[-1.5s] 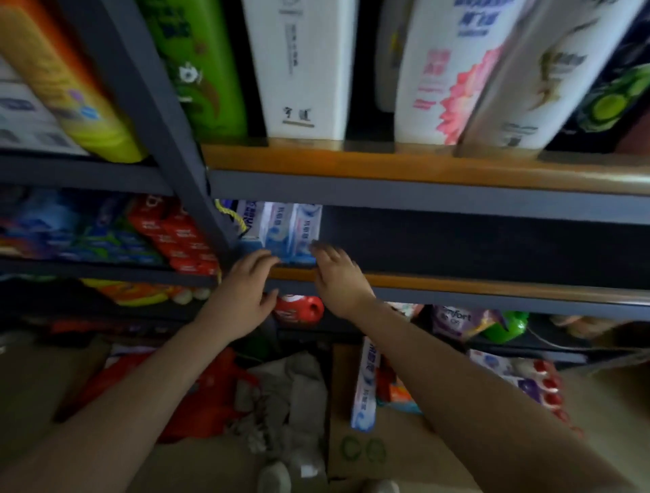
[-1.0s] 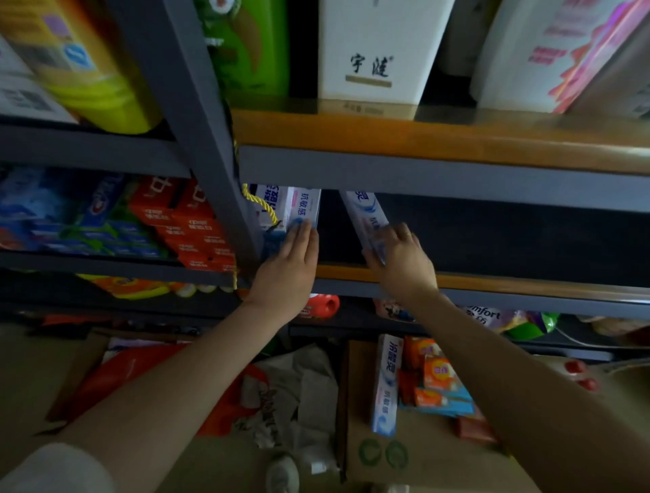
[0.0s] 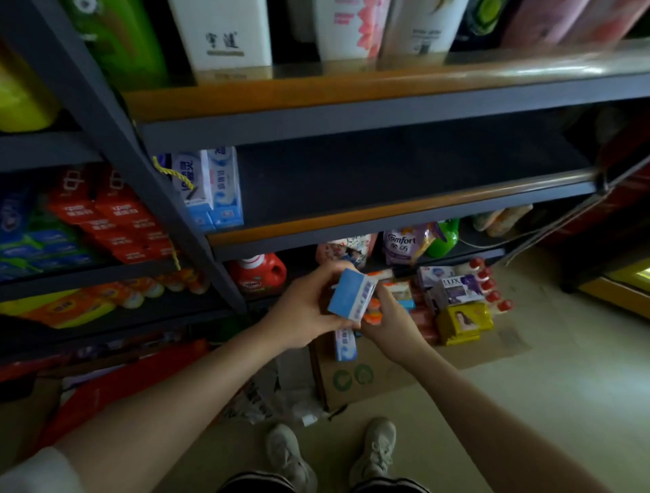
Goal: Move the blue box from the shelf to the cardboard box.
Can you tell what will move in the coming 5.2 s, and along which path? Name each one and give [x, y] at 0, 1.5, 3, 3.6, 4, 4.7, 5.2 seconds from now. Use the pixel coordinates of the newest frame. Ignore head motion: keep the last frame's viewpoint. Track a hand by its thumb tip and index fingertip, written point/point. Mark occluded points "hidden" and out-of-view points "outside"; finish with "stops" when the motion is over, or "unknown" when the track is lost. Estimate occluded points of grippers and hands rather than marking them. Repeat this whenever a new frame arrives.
blue and white toothpaste box: [352, 296] [342, 331] [349, 337] [349, 337] [349, 337] [349, 337] hidden
blue and white toothpaste box: [223, 183] [223, 183] [226, 186] [295, 261] [348, 278] [353, 319] [350, 323]
left hand: [363, 324]/[363, 267] [350, 327]/[334, 322] [182, 229]/[187, 213] [297, 260]/[295, 249] [351, 292]/[346, 269] [333, 300]/[348, 294] [347, 327]/[341, 321]
right hand: [347, 316]/[358, 286] [393, 337]/[388, 334] [226, 191]/[252, 182] [314, 311]/[312, 292] [359, 304]/[356, 283] [367, 326]/[363, 306] [361, 338]/[359, 333]

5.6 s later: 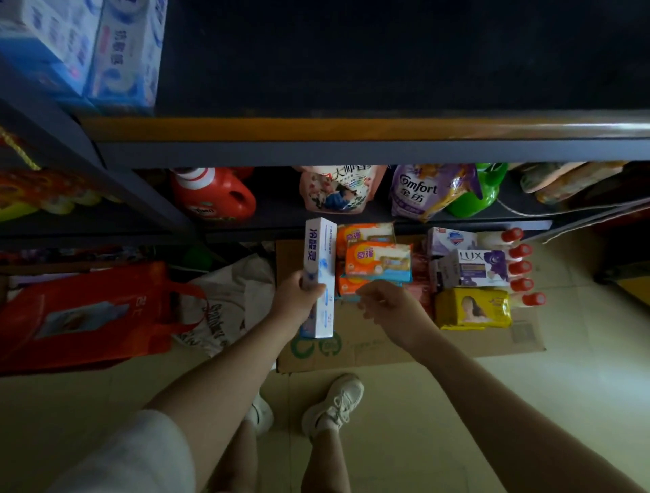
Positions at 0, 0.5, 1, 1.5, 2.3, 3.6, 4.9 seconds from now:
blue and white toothpaste box: [319, 278] [299, 296] [299, 296] [299, 296] [299, 296] [299, 296] hidden
blue and white toothpaste box: [128, 51] [128, 51] [128, 51] [143, 21] [232, 214] [316, 305] [319, 301]
left hand: [322, 282]/[315, 275] [259, 240]/[261, 214] [23, 155]/[24, 76] [26, 144]/[52, 107] [229, 173]/[228, 158] [307, 260]/[332, 262] [272, 263]/[270, 244]
right hand: [362, 298]/[355, 297] [277, 203]/[261, 197] [115, 134]/[116, 81] [132, 91]/[196, 59] [240, 284]/[269, 248] [324, 310]/[325, 277] [316, 259]/[304, 248]

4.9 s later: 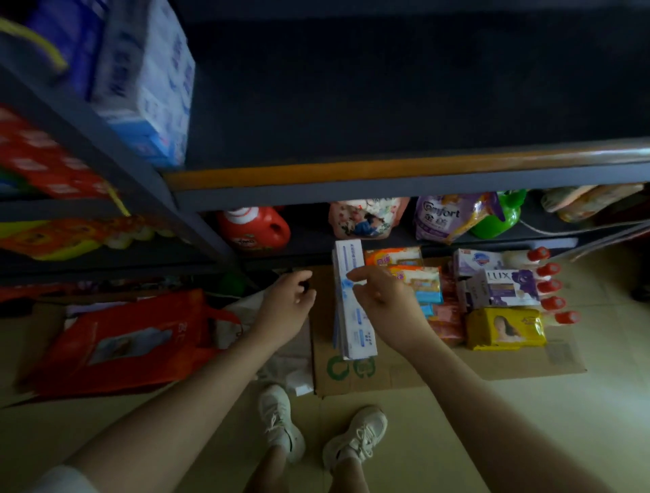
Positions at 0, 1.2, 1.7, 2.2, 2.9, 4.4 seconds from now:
blue and white toothpaste box with torn end: [132, 61] [201, 133] [332, 261] [396, 317] [407, 418] outside
left hand: [314, 287]/[311, 271] [183, 213]/[192, 180] [328, 280]/[329, 240] [387, 314]/[386, 277] [334, 399]/[337, 411] outside
right hand: [357, 283]/[346, 273] [244, 227]/[235, 215] [332, 324]/[351, 289] [396, 342]/[404, 299] [378, 402]/[380, 346] outside

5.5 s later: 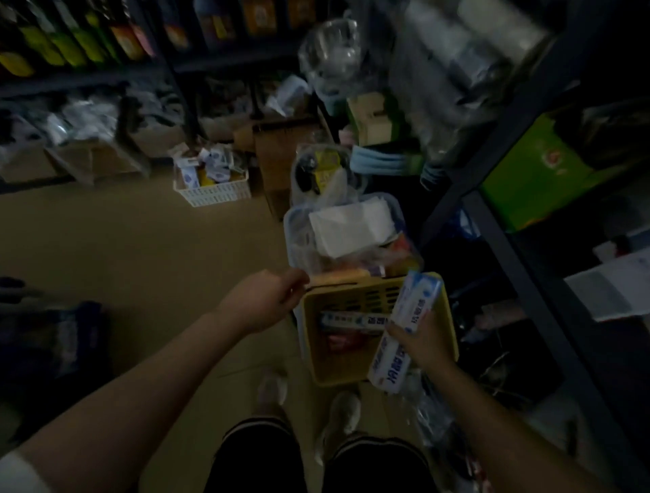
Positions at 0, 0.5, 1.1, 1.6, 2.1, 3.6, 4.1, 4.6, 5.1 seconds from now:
blue and white toothpaste box with torn end: [404, 331] [353, 299] [342, 349] hidden hidden hidden hidden hidden hidden
left hand: [303, 285]/[307, 276] [296, 255]/[302, 256] [416, 422]/[434, 429] outside unknown
right hand: [385, 325]/[397, 311] [356, 318]/[359, 315] outside outside unknown

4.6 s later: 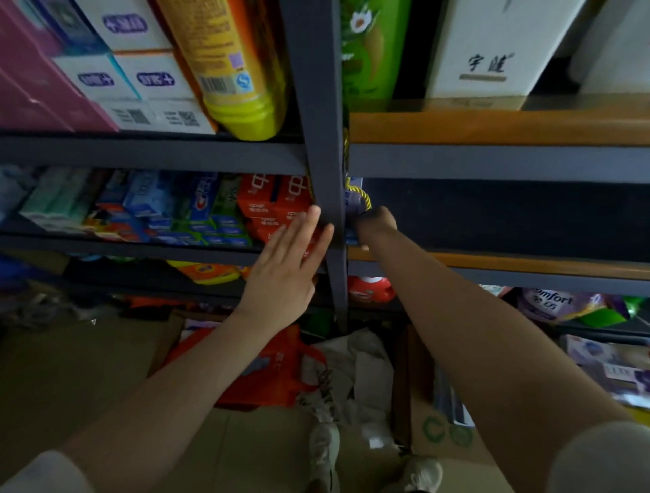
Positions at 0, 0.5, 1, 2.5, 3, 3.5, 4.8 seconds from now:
blue and white toothpaste box: [356, 203] [413, 235] [489, 318] [530, 386] [538, 479] [512, 437] [498, 441]
blue and white toothpaste box: hidden [350, 202] [350, 202] [350, 202] [350, 202] [350, 202] [387, 190]
left hand: [305, 276]/[322, 225] [344, 292]/[348, 241] [481, 300]/[473, 289] [512, 379]/[520, 358] [487, 386]/[490, 383] [455, 372]/[473, 371] [385, 220]/[372, 187]
right hand: [347, 213]/[358, 218] [415, 273]/[415, 268] [484, 381]/[488, 359] [519, 392]/[514, 386] [527, 476]/[522, 476] [507, 438]/[501, 443] [476, 290]/[463, 290]

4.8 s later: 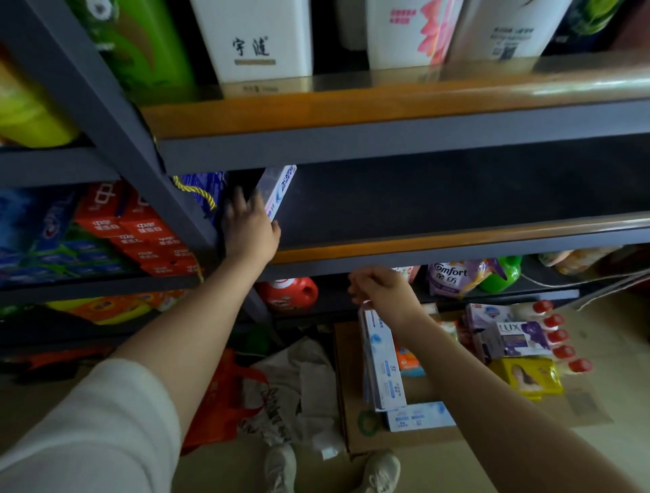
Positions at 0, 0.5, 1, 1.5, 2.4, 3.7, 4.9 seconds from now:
blue and white toothpaste box: [274, 192] [348, 232] [342, 286] [336, 298] [368, 332] [283, 232] [375, 247]
left hand: [271, 221]/[253, 191] [317, 257]/[302, 235] [303, 323]/[280, 300] [294, 360]/[285, 316] [332, 355]/[364, 360] [281, 247]/[278, 250] [290, 196]/[278, 192]
right hand: [359, 275]/[347, 277] [375, 234]/[367, 239] [388, 267]/[368, 273] [348, 288]/[344, 297] [390, 299]/[391, 287] [290, 258]/[290, 258] [379, 247]/[357, 254]

